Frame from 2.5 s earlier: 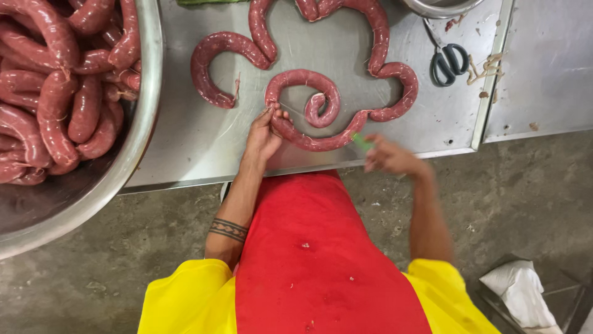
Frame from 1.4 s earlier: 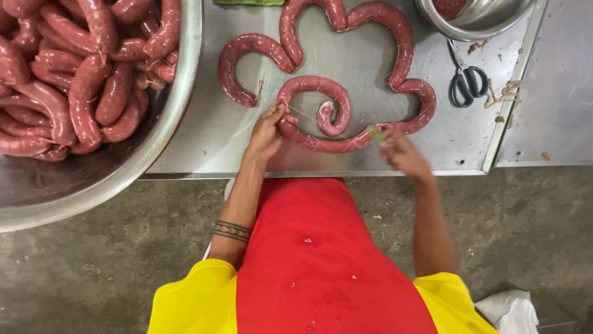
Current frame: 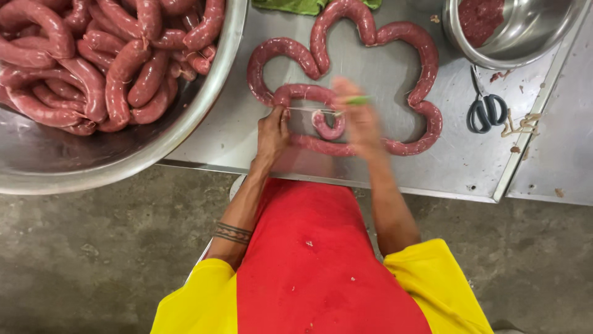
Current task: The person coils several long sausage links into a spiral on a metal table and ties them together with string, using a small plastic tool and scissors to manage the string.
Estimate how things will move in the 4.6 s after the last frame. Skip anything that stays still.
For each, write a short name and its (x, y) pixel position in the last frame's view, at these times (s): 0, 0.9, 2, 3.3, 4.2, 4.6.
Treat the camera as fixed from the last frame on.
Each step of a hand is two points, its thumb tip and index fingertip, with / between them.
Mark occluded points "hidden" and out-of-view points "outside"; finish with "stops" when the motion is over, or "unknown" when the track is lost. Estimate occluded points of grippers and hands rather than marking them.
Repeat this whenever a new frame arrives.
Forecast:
chain of red sausage links: (320, 146) (311, 150) (364, 101) (362, 133) (354, 71) (381, 75)
green plastic netting needle with string: (355, 100) (337, 90) (560, 103) (515, 182) (391, 152) (348, 90)
left hand: (281, 111)/(284, 112) (266, 121)/(267, 123) (346, 105)/(343, 105) (373, 136)/(370, 146) (335, 106)/(338, 109) (330, 93)/(331, 91)
right hand: (361, 111)/(354, 111) (342, 94)/(339, 94) (563, 102)/(550, 101) (532, 176)/(520, 172) (385, 159)/(391, 152) (339, 94)/(339, 84)

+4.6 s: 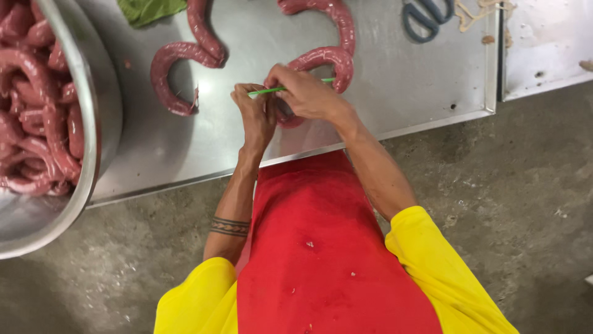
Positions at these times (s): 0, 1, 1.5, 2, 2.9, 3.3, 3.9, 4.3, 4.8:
chain of red sausage links: (320, 57) (264, 80) (272, 72) (260, 89) (259, 71) (301, 55) (322, 48) (280, 24) (271, 43)
green plastic netting needle with string: (287, 87) (271, 89) (384, 38) (234, 133) (338, 57) (406, 40) (394, 87) (320, 66) (311, 146)
left hand: (274, 96)/(275, 93) (237, 119)/(239, 117) (251, 113)/(254, 112) (227, 132)/(226, 127) (262, 147)/(250, 136) (251, 180)/(252, 169) (237, 106)/(205, 98) (241, 92)/(228, 71) (216, 111)/(218, 109)
right hand: (280, 95)/(275, 86) (283, 105)/(270, 91) (360, 47)/(350, 63) (244, 125)/(219, 112) (351, 66)/(345, 53) (379, 47)/(386, 36) (383, 96)/(396, 72) (298, 61)/(305, 34) (306, 155)/(306, 136)

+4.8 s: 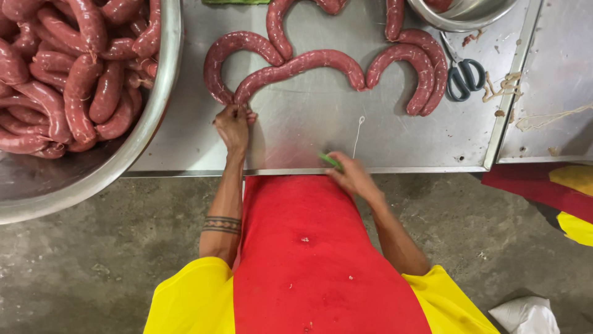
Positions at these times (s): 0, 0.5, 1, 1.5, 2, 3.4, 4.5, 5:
chain of red sausage links: (320, 58) (319, 69) (322, 57) (312, 69) (300, 80) (315, 78) (297, 78) (313, 104)
green plastic netting needle with string: (333, 162) (294, 138) (305, 124) (301, 164) (288, 35) (356, 97) (338, 105) (285, 115)
left hand: (245, 106)/(246, 104) (280, 141)/(280, 140) (289, 101)/(306, 106) (257, 103)/(261, 110) (288, 125)/(286, 127) (283, 124)/(285, 127) (266, 122)/(268, 126) (250, 144)/(251, 138)
right hand: (326, 169)/(329, 152) (279, 131)/(285, 136) (295, 113)/(294, 121) (292, 154)/(290, 142) (287, 23)/(282, 21) (373, 99)/(365, 90) (346, 101)/(341, 95) (287, 118)/(278, 105)

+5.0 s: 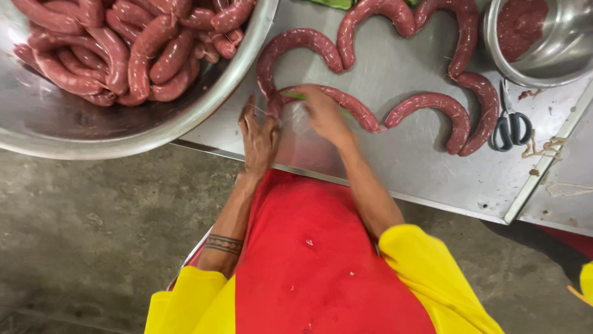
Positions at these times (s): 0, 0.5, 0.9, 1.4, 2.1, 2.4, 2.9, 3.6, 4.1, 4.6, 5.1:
chain of red sausage links: (338, 96) (337, 95) (342, 113) (346, 90) (400, 85) (415, 73) (410, 77) (408, 3) outside (399, 77) (405, 81)
green plastic netting needle with string: (310, 100) (464, 107) (293, 113) (415, 113) (487, 155) stops
gray-handled scissors: (509, 121) (509, 121) (509, 121) (509, 121) (509, 121) (585, 64) (505, 69) outside outside (530, 132) (510, 142)
left hand: (267, 124)/(268, 119) (283, 121)/(288, 128) (276, 139)/(276, 131) (297, 130)/(296, 137) (258, 86)/(260, 68) outside outside (340, 1)/outside outside (449, 107)/(468, 89) (448, 102)/(459, 86)
right hand: (309, 107)/(303, 92) (448, 111)/(439, 119) (290, 119)/(277, 107) (471, 100)/(459, 112) (503, 142)/(506, 137) (503, 97)/(525, 92) (437, 101)/(429, 100) (371, 29)/(343, 49) (354, 28)/(342, 49) (479, 162)/(444, 150) (463, 148)/(432, 144)

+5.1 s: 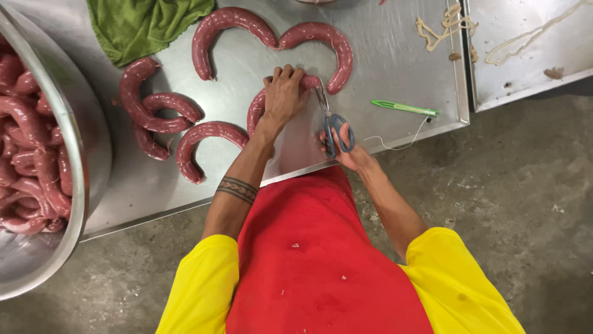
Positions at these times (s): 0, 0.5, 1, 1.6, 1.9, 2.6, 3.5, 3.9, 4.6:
chain of red sausage links: (259, 102) (248, 114) (231, 111) (236, 97) (219, 139) (218, 166) outside outside hidden
gray-handled scissors: (333, 123) (331, 109) (360, 20) (379, 33) stops
left hand: (308, 94)/(303, 75) (288, 98)/(280, 78) (181, 129)/(159, 111) (229, 149)/(227, 122) (204, 149)/(215, 118) (195, 145)/(220, 134) outside outside outside
right hand: (347, 128)/(325, 136) (342, 111)/(326, 120) (340, 48)/(356, 30) (276, 80)/(276, 69) (232, 176)/(216, 161) (221, 216)/(210, 196) (315, 145)/(319, 140) (303, 146)/(305, 141) (357, 125)/(360, 113)

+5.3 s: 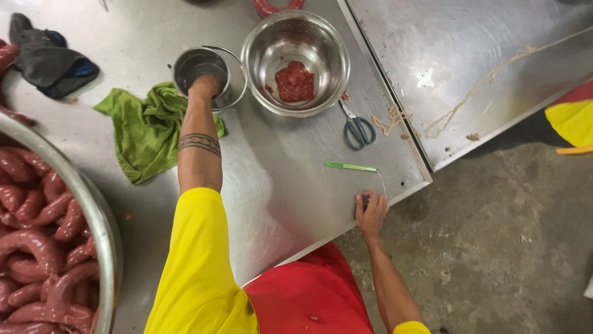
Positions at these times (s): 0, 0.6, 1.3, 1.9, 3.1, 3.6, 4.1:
green cloth: (156, 128) (156, 128) (257, 175) (194, 115) (185, 117) stops
pale strip of sausage casing: (393, 120) (393, 120) (393, 120) (393, 120) (388, 113) (392, 120) (402, 107)
pinkish casing scrap: hidden (160, 74) (124, 135) stops
left hand: (217, 82)/(216, 79) (169, 75)/(166, 77) (293, 212)/(273, 195) (226, 139)/(206, 123) (338, 81)/(338, 77) (365, 96)/(366, 87) (375, 102)/(372, 98)
right hand: (357, 196)/(366, 195) (354, 192)/(362, 191) (356, 195)/(363, 196) (371, 182)/(378, 181) (405, 122)/(396, 103) (407, 126)/(407, 119) (405, 106)/(408, 103)

